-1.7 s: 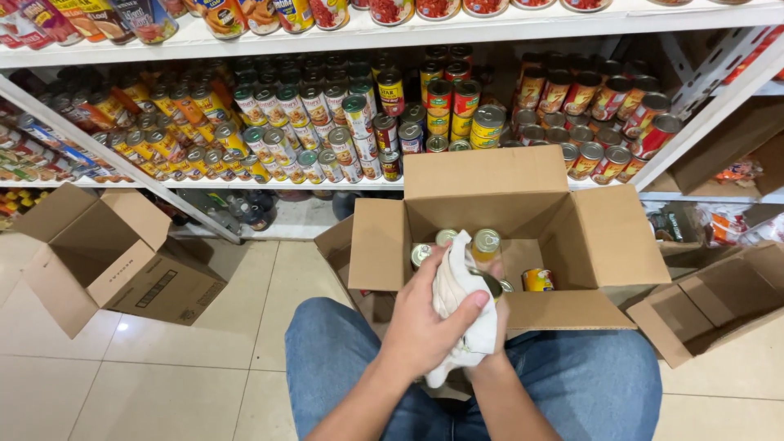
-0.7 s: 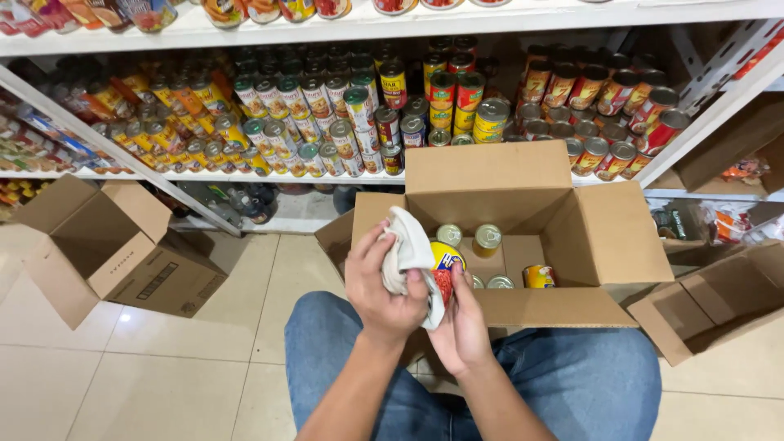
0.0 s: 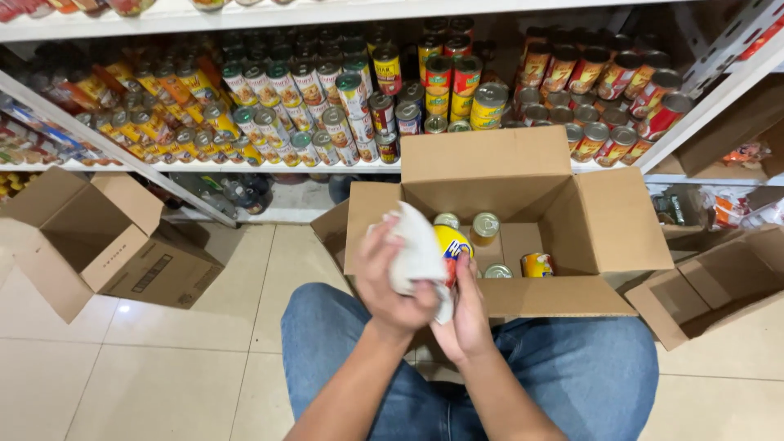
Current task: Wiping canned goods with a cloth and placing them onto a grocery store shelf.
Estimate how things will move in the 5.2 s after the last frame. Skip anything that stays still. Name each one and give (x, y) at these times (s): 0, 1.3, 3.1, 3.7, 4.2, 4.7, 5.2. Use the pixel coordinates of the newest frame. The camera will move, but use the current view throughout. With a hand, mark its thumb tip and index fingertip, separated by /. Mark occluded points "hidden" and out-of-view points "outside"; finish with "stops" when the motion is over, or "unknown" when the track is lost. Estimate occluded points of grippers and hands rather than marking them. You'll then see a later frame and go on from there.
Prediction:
white wiping cloth: (419, 255) (411, 287) hidden hidden (347, 265) stops
yellow Argentina corned beef can: (451, 251) (452, 287) hidden hidden hidden hidden hidden
yellow Argentina corned beef can: (417, 240) (417, 240) (417, 240) (417, 240) (417, 240) (417, 240) (442, 240)
left hand: (419, 272)/(387, 238) (409, 272)/(400, 258) unknown
right hand: (470, 259)/(448, 242) (466, 269)/(460, 235) outside outside (452, 54)/(445, 57) (443, 266)/(443, 244) (458, 264)/(458, 229)

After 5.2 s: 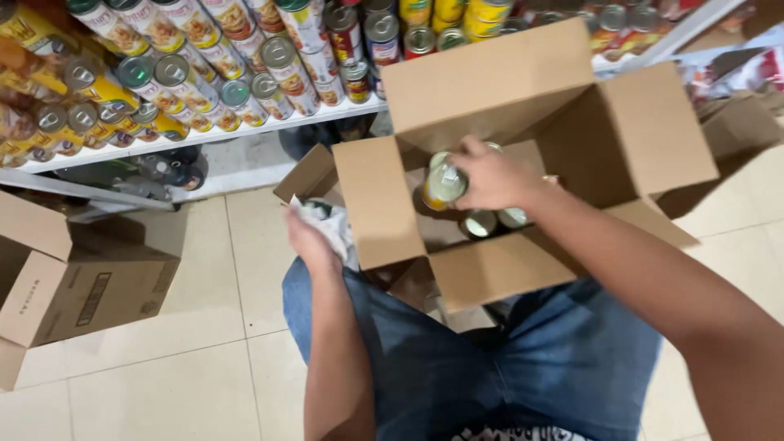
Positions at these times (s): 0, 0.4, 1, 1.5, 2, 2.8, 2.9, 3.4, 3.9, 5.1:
white wiping cloth: (328, 228) (349, 329) (439, 334) (449, 386) (608, 317) (617, 296) (601, 319) (569, 403) (505, 406) (514, 292)
yellow Argentina corned beef can: (443, 185) (609, 222) (588, 282) (604, 193) (574, 213) (605, 230) (616, 264) (600, 363) (581, 426) (620, 388)
left hand: (289, 208)/(302, 197) (427, 318)/(433, 314) (475, 370)/(467, 358) (509, 378)/(502, 347) (593, 341)/(561, 244) (573, 319)/(544, 240) (575, 341)/(531, 271) (555, 425)/(450, 299) outside/(377, 341) (552, 323)/(408, 237)
right hand: (462, 207)/(454, 164) (603, 217)/(576, 157) (589, 258)/(545, 212) (635, 143)/(556, 130) (579, 195)/(510, 174) (564, 245)/(529, 182) (592, 265)/(560, 189) (549, 350)/(556, 226) (569, 395)/(506, 255) (651, 292)/(528, 223)

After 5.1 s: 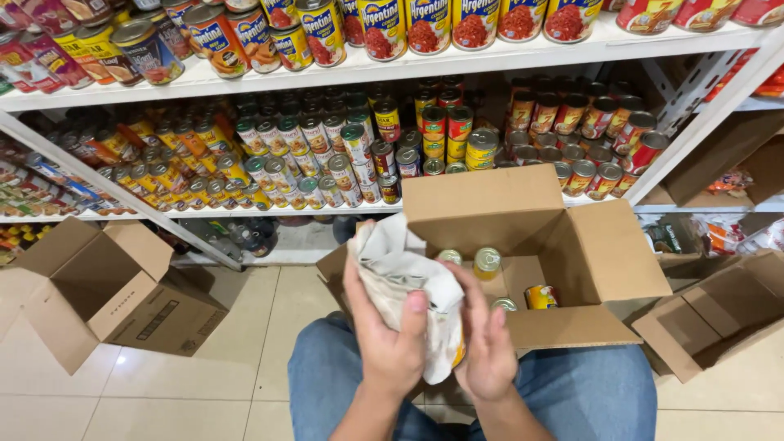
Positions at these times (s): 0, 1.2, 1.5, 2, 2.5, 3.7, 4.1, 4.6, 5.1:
white wiping cloth: (414, 284) (433, 324) (465, 350) (457, 338) (420, 311) (423, 310) (457, 336) (465, 344) (406, 330)
yellow Argentina corned beef can: (453, 337) (453, 312) (478, 305) (474, 292) (463, 334) (470, 347) (476, 307) (462, 332) (449, 355)
left hand: (428, 300)/(363, 244) (469, 346)/(431, 263) (501, 374)/(452, 286) (483, 351)/(440, 278) (437, 309)/(405, 268) (453, 319)/(405, 263) (494, 363)/(416, 294) (471, 382)/(467, 325) (429, 349)/(404, 324)
right hand: (504, 305)/(446, 262) (516, 323)/(449, 266) (551, 294)/(496, 244) (525, 290)/(465, 257) (507, 322)/(442, 291) (518, 324)/(444, 271) (534, 303)/(487, 262) (486, 305)/(454, 277) (464, 305)/(445, 301)

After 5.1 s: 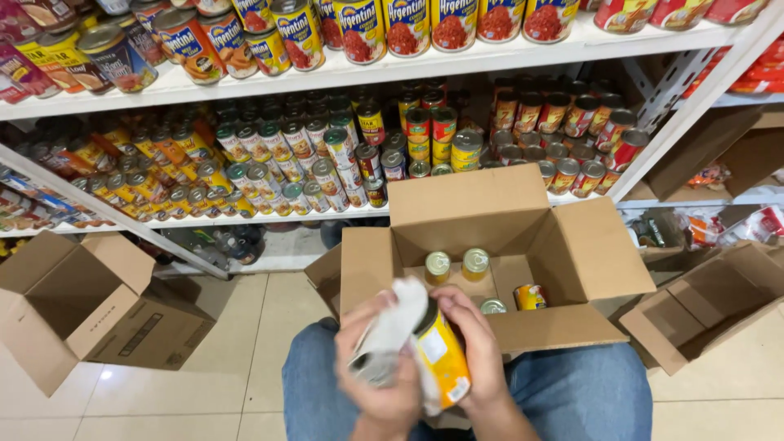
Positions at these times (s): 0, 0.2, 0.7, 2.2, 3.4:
white wiping cloth: (392, 333) (428, 340) (406, 305) (394, 345) (441, 355)
yellow Argentina corned beef can: (439, 355) (442, 308) (438, 335) (441, 300) (430, 287)
left hand: (417, 352)/(390, 327) (450, 353)/(390, 304) (409, 323)/(383, 257) (418, 346)/(394, 322) (397, 276)/(440, 271)
right hand: (452, 305)/(433, 301) (478, 298)/(463, 292) (466, 315)/(445, 284) (454, 304)/(447, 266) (442, 281)/(436, 237)

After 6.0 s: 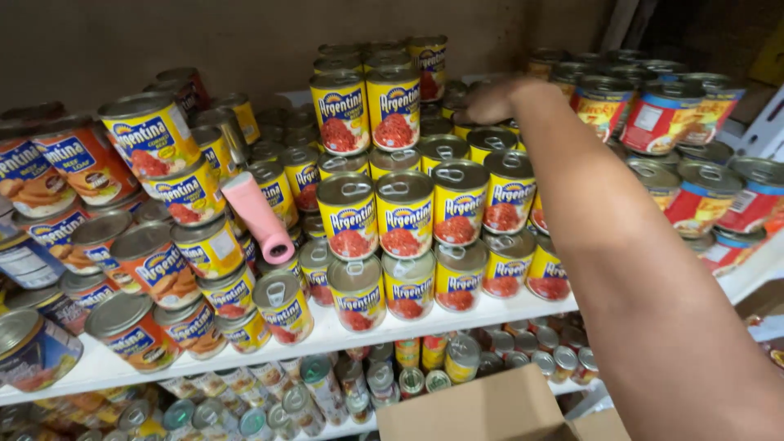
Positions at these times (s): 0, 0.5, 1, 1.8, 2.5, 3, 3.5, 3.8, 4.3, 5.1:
right hand: (454, 121)/(465, 104) (462, 121)/(468, 106) (616, 233)/(583, 227) outside outside outside outside outside outside outside

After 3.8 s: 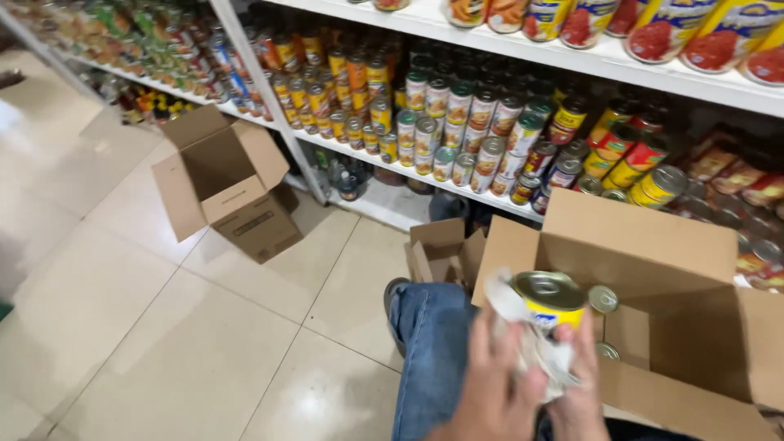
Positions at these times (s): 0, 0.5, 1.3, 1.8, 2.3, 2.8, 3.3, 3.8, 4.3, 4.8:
white wiping cloth: (529, 343) (513, 329) (653, 358) (630, 360) (623, 381) (639, 381) (625, 372) (622, 378) (612, 394) (617, 384)
yellow Argentina corned beef can: (548, 310) (629, 337) hidden hidden hidden hidden hidden hidden hidden hidden
left hand: (540, 371)/(515, 306) (527, 349)/(479, 291) (642, 372)/(616, 291) (621, 367)/(602, 296) (615, 404)/(573, 321) (634, 410)/(603, 329) (618, 396)/(580, 319) (627, 409)/(585, 326) (621, 427)/(572, 343) (623, 408)/(578, 323)
right hand: (569, 324)/(559, 289) (558, 307)/(538, 274) (684, 412)/(627, 339) (659, 363)/(608, 324) (631, 360)/(592, 322) (658, 367)/(639, 325) (640, 361)/(597, 324) (643, 364)/(600, 329) (659, 375)/(628, 327) (666, 413)/(643, 332)

